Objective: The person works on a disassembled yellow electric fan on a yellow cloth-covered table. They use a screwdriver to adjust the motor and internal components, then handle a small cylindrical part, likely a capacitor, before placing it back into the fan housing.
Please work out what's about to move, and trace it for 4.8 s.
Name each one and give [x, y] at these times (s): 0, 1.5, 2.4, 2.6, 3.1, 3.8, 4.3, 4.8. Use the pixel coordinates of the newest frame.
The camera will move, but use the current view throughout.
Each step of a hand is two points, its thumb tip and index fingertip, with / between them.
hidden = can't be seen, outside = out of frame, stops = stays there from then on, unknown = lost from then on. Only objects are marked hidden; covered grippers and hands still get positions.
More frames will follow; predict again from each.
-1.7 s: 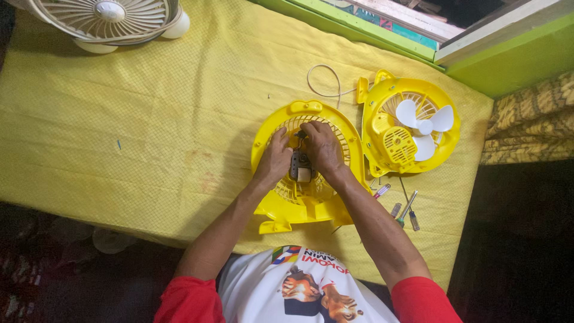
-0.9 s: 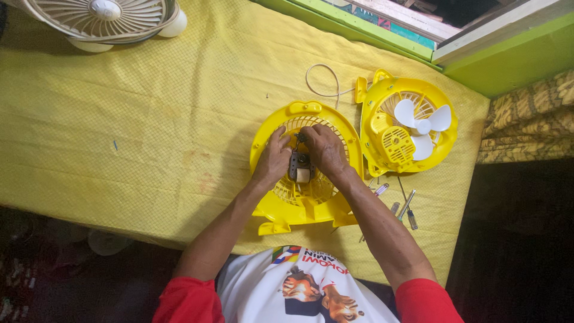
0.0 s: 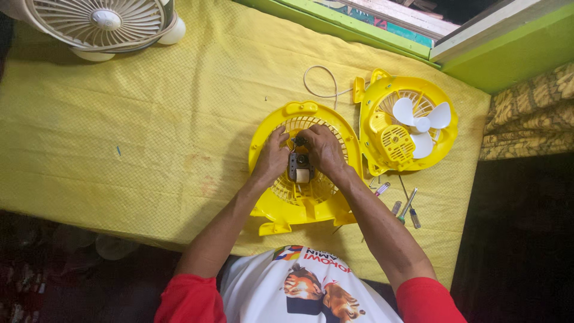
left hand: [285, 149]/[282, 127] [289, 152]/[289, 139] [283, 149]/[282, 126] stops

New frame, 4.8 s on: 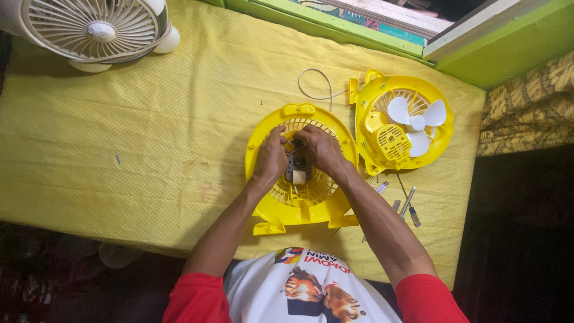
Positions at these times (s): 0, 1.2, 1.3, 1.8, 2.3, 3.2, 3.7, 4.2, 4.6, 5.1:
left hand: [279, 145]/[282, 128] [282, 150]/[283, 124] [283, 149]/[283, 125] [283, 149]/[284, 125] [291, 149]/[297, 135] [396, 223]/[403, 213] [402, 214]/[407, 199] [393, 197]/[399, 180] [395, 203]/[402, 183] [410, 202]/[410, 183]
right hand: [299, 150]/[296, 138] [297, 149]/[292, 137] [296, 150]/[292, 137] [297, 152]/[296, 134] [342, 148]/[339, 140] [429, 240]/[427, 231] [432, 238]/[427, 231] [432, 228]/[427, 219] stops

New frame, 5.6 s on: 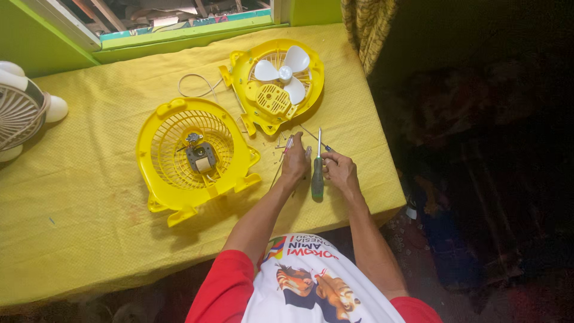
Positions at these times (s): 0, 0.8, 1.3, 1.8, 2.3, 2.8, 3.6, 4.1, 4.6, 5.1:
yellow fan housing with motor: [195, 157] [195, 157] [204, 158] [209, 162] stops
small red-handled screwdriver: [309, 157] [257, 150] [192, 134] [177, 130] [172, 131] [172, 131] [168, 131] [156, 131] [148, 134] [148, 135]
left hand: [309, 150]/[299, 132] [220, 156]/[212, 139] [182, 163]/[170, 147] [186, 159]/[173, 143] stops
right hand: [328, 161]/[323, 157] [258, 144]/[258, 136] [186, 133]/[187, 120] [168, 131]/[168, 122] [162, 131]/[162, 123] [163, 131]/[163, 122] [157, 132]/[156, 122] [147, 133]/[133, 113] [139, 134]/[124, 118] [140, 134]/[125, 119]

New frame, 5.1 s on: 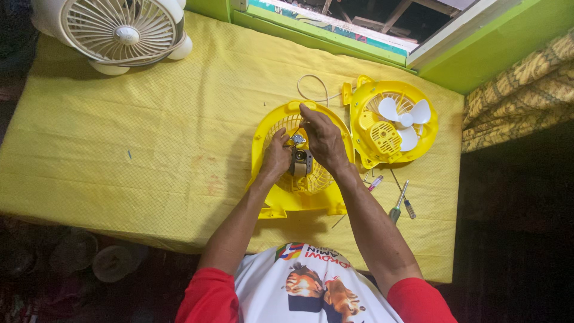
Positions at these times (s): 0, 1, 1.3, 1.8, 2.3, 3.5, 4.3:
small red-handled screwdriver: [301, 126] [303, 128] [304, 128] [305, 129] [335, 134] [356, 163] [357, 163]
left hand: [289, 150]/[284, 129] [287, 150]/[284, 129] [288, 151]/[284, 130] [289, 151]/[285, 130] [295, 157]/[290, 135] [308, 182]/[321, 143] [313, 186]/[320, 141]
right hand: [304, 125]/[302, 106] [303, 128]/[302, 113] [305, 131]/[303, 112] [304, 132]/[304, 114] [342, 130]/[346, 118] [365, 160]/[370, 152] [365, 160]/[370, 153]

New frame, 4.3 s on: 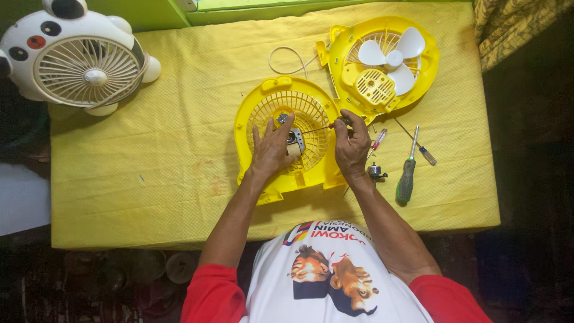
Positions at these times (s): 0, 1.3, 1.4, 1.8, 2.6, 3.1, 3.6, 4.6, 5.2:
small red-handled screwdriver: [330, 127] [334, 111] [332, 109] [328, 107] [332, 106] [329, 108] [329, 108] [329, 108] [373, 102]
left hand: [299, 160]/[291, 113] [270, 131]/[256, 105] [271, 132]/[259, 107] [274, 132]/[261, 104] [278, 119]/[272, 91] [288, 115]/[286, 99] [287, 112]/[284, 101] [289, 112]/[285, 96] [301, 110]/[295, 99]
right hand: [338, 122]/[343, 112] [346, 104]/[348, 94] [342, 103]/[343, 93] [335, 101]/[336, 92] [339, 100]/[341, 90] [336, 104]/[338, 94] [336, 104]/[338, 95] [336, 104]/[338, 95] [387, 96]/[391, 88]

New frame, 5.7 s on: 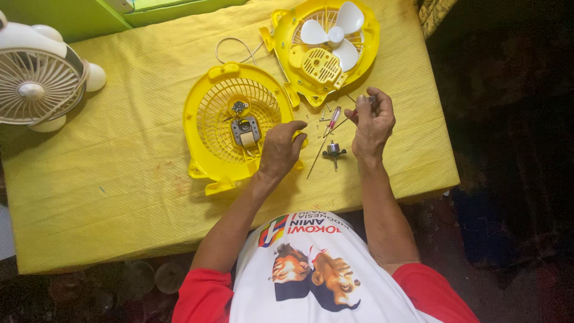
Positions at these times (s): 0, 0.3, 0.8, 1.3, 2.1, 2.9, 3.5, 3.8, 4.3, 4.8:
small red-handled screwdriver: [349, 117] [371, 122] [387, 121] [392, 116] [361, 123] [303, 136] [285, 119] [274, 109] [274, 102] [277, 96]
left hand: [304, 137]/[303, 126] [330, 142]/[333, 131] [339, 129]/[339, 120] [335, 125]/[339, 115] [339, 120]/[340, 110] [293, 147]/[297, 137] [231, 120]/[232, 112] [248, 128]/[242, 110] [230, 109]/[233, 105] [242, 107]/[242, 103]
right hand: [361, 97]/[366, 89] [380, 111]/[384, 105] [395, 110]/[396, 103] [401, 105]/[400, 99] [353, 128]/[356, 118] [298, 144]/[300, 131] [292, 106]/[296, 91] [285, 100]/[290, 85] [281, 93]/[285, 80] [281, 88]/[286, 76]

